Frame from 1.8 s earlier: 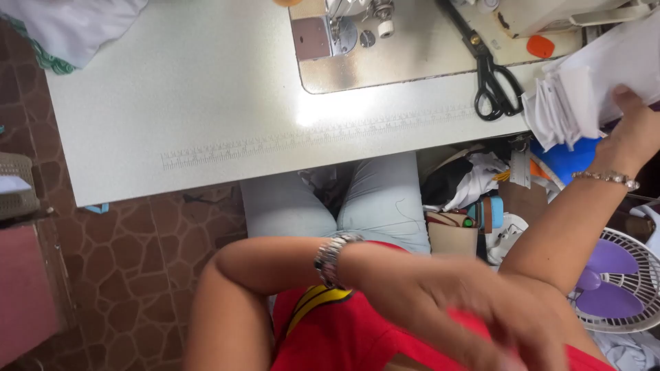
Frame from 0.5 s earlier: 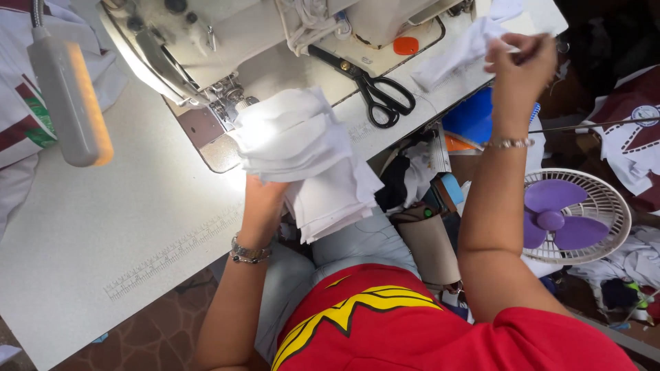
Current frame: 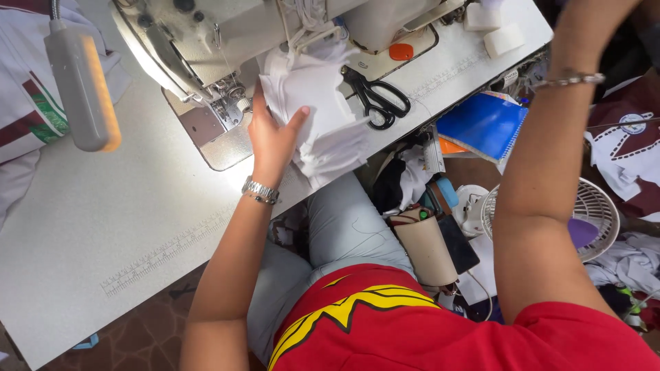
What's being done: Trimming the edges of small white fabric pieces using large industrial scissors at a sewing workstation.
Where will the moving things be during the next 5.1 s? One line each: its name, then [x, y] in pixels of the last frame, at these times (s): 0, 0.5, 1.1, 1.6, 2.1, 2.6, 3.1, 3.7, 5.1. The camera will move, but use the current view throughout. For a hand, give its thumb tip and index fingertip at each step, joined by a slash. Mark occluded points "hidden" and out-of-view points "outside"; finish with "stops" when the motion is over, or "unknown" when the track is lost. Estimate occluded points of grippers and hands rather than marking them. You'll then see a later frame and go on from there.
stack of white fabric pieces: [318, 115] [310, 114] [310, 114] [310, 114] [310, 114] [310, 114] [308, 121] [149, 249] [27, 308]
purple thread snips: hidden hidden [519, 23] [499, 7] [467, 41] [435, 75] [384, 90] stops
loose white cloth scrap: [474, 85] [497, 135] [312, 225] hidden hidden hidden hidden hidden hidden
small white block: [503, 39] [503, 39] [503, 39] outside [488, 1] [487, 5] [487, 5] hidden hidden
left hand: [306, 109]/[258, 80] [268, 147]/[245, 117] [301, 226]/[301, 213] [314, 207]/[315, 194] [318, 212]/[317, 197] [329, 254]/[341, 236] [314, 164]/[266, 132] [155, 271]/[75, 237] outside
right hand: outside [542, 132]/[548, 111] [473, 30]/[514, 33] [465, 15]/[499, 15] outside [427, 88]/[426, 69] [328, 168]/[337, 135] [231, 296]/[208, 258] [378, 129]/[378, 101]

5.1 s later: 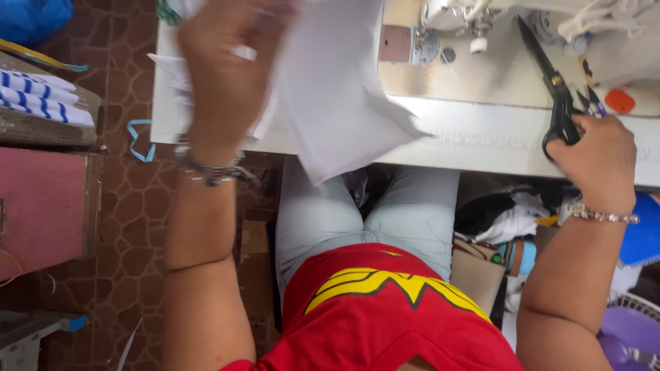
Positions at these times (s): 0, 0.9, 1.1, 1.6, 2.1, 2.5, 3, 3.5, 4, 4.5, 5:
large black tailor scissors: [558, 88] [534, 140] [524, 144] [470, 200] [444, 191] [440, 183] [437, 171] [464, 169] [463, 186] [462, 192] [454, 197]
small hemmed white fabric piece: [335, 93] [380, 122] [381, 118] [371, 117] [370, 132] [369, 134] [371, 140] [371, 101] [361, 115] [351, 118] [354, 110]
left hand: [293, 8]/[295, 9] [420, 158]/[421, 112] [425, 149]/[429, 117] [411, 139]/[409, 99] [417, 139]/[409, 102] [415, 141]/[407, 102] [417, 148]/[409, 107] [349, 148]/[388, 128] [346, 156]/[374, 136] [383, 166]/[405, 129] [376, 133]/[373, 140]
right hand: [556, 141]/[575, 118] [515, 180]/[536, 186] [507, 186]/[519, 190] [481, 235]/[476, 243] [447, 226]/[443, 241] [439, 216]/[452, 240] [432, 201]/[446, 226] [465, 202]/[482, 231] [478, 223]/[472, 239] [481, 225]/[466, 244] [470, 230]/[461, 249]

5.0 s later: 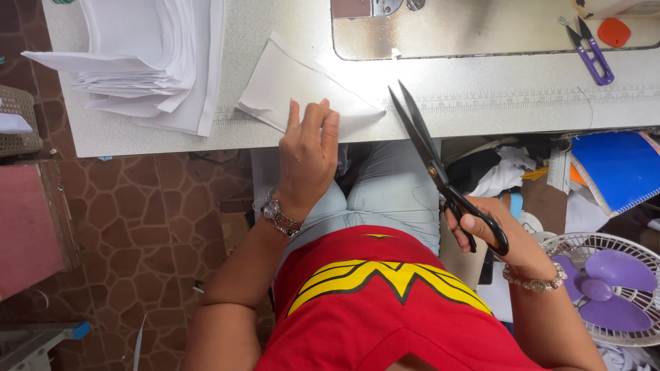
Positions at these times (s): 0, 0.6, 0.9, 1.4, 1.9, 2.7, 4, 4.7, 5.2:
large black tailor scissors: [435, 173] [435, 194] [434, 195] [430, 205] [448, 155] [482, 144] [475, 133] [457, 134] [440, 131]
small hemmed white fabric piece: [307, 93] [309, 90] [311, 88] [314, 88] [317, 92] [325, 89] stops
left hand: [338, 117]/[336, 125] [317, 154]/[335, 135] [359, 146]/[350, 152] [343, 135]/[347, 132] [335, 165]/[335, 173] [357, 117]/[350, 87] [354, 125]/[356, 129] stops
right hand: [455, 214]/[447, 232] [471, 234]/[472, 252] [472, 234]/[467, 249] [469, 237]/[465, 255] [470, 199]/[473, 214] [491, 197]/[538, 192] [502, 167]/[528, 152] [483, 163]/[520, 158] [469, 154]/[504, 154]

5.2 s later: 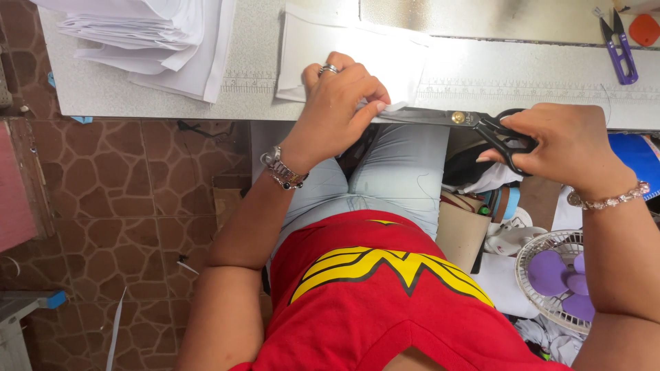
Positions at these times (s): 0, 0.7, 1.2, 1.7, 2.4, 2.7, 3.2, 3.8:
large black tailor scissors: [460, 118] [457, 115] [448, 116] [428, 111] [396, 108] [391, 108] [526, 80] [540, 1]
small hemmed white fabric piece: [353, 60] [367, 69] [366, 69] [364, 70] [362, 69] [366, 67] outside [369, 0]
thin white fabric strip: hidden [344, 102] [339, 100] [337, 86] [329, 75] [330, 69] [321, 41] hidden
left hand: [377, 102]/[381, 111] [353, 105]/[354, 110] [351, 101]/[353, 108] [347, 97]/[349, 103] [345, 85]/[346, 92] [351, 74]/[347, 80] [308, 30]/[322, 31] [340, 100]/[373, 51]
right hand: [488, 144]/[525, 148] [483, 142]/[529, 143] [472, 150]/[515, 142] [455, 150]/[504, 135] [424, 148]/[464, 131] [420, 148]/[455, 133] [529, 141]/[543, 142] [526, 69]/[539, 35]

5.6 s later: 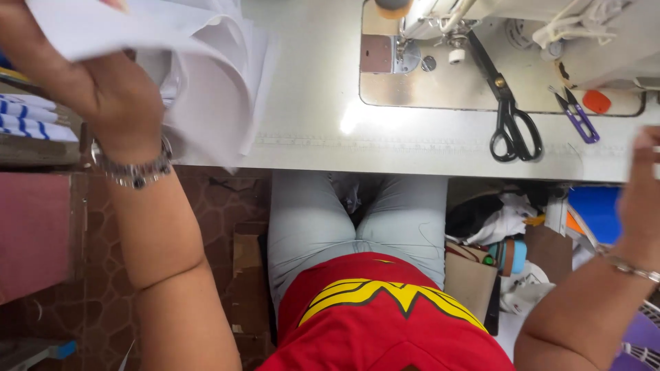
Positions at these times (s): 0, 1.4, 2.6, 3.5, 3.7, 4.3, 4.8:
large black tailor scissors: [501, 88] [438, 212] [419, 180] [421, 174] [415, 180] [440, 171] [480, 204]
small hemmed white fabric piece: [170, 62] [358, 129] [362, 138] [358, 139] [360, 145] [339, 138] [367, 123]
left hand: [65, 16]/[98, 17] [367, 155]/[385, 119] [375, 175]/[387, 135] [357, 174]/[376, 140] [362, 178]/[377, 144] [354, 165]/[368, 130] [375, 152]/[390, 130]
right hand: [644, 136]/[640, 139] [461, 251]/[449, 266] [426, 222]/[447, 246] [428, 215]/[442, 235] [423, 213]/[432, 237] [441, 209]/[482, 225] [491, 257]/[540, 253]

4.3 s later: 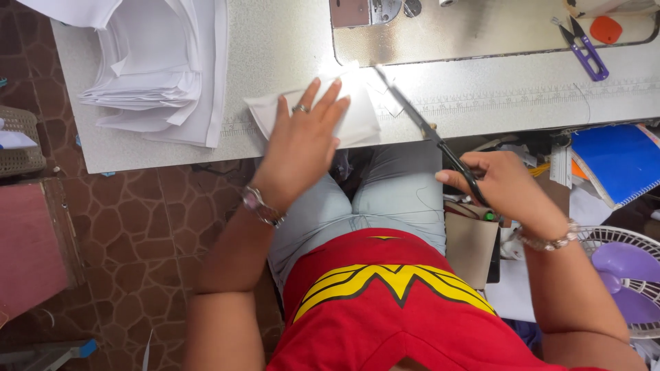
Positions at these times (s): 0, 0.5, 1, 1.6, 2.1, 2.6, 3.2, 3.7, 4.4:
large black tailor scissors: [433, 134] [480, 166] [462, 187] [406, 174] [547, 190] [531, 174] [543, 156] [509, 137] [475, 130]
small hemmed white fabric piece: [315, 111] [344, 90] [334, 97] [338, 114] [331, 118] [331, 118] [331, 118] [331, 118] [334, 89]
left hand: [336, 139]/[347, 97] [357, 121]/[372, 94] [352, 126]/[359, 108] [351, 125]/[353, 110] [394, 201]/[388, 210] [357, 172]/[359, 167] [308, 170]/[305, 171] [290, 209]/[292, 202] [361, 131]/[350, 130]
right hand: [437, 176]/[483, 188] [494, 222]/[547, 211] [498, 231]/[500, 215] [424, 207]/[454, 201] [564, 243]/[546, 217] [534, 227]/[530, 204] [547, 217]/[543, 196] [508, 191]/[514, 170] [498, 168]/[537, 156]

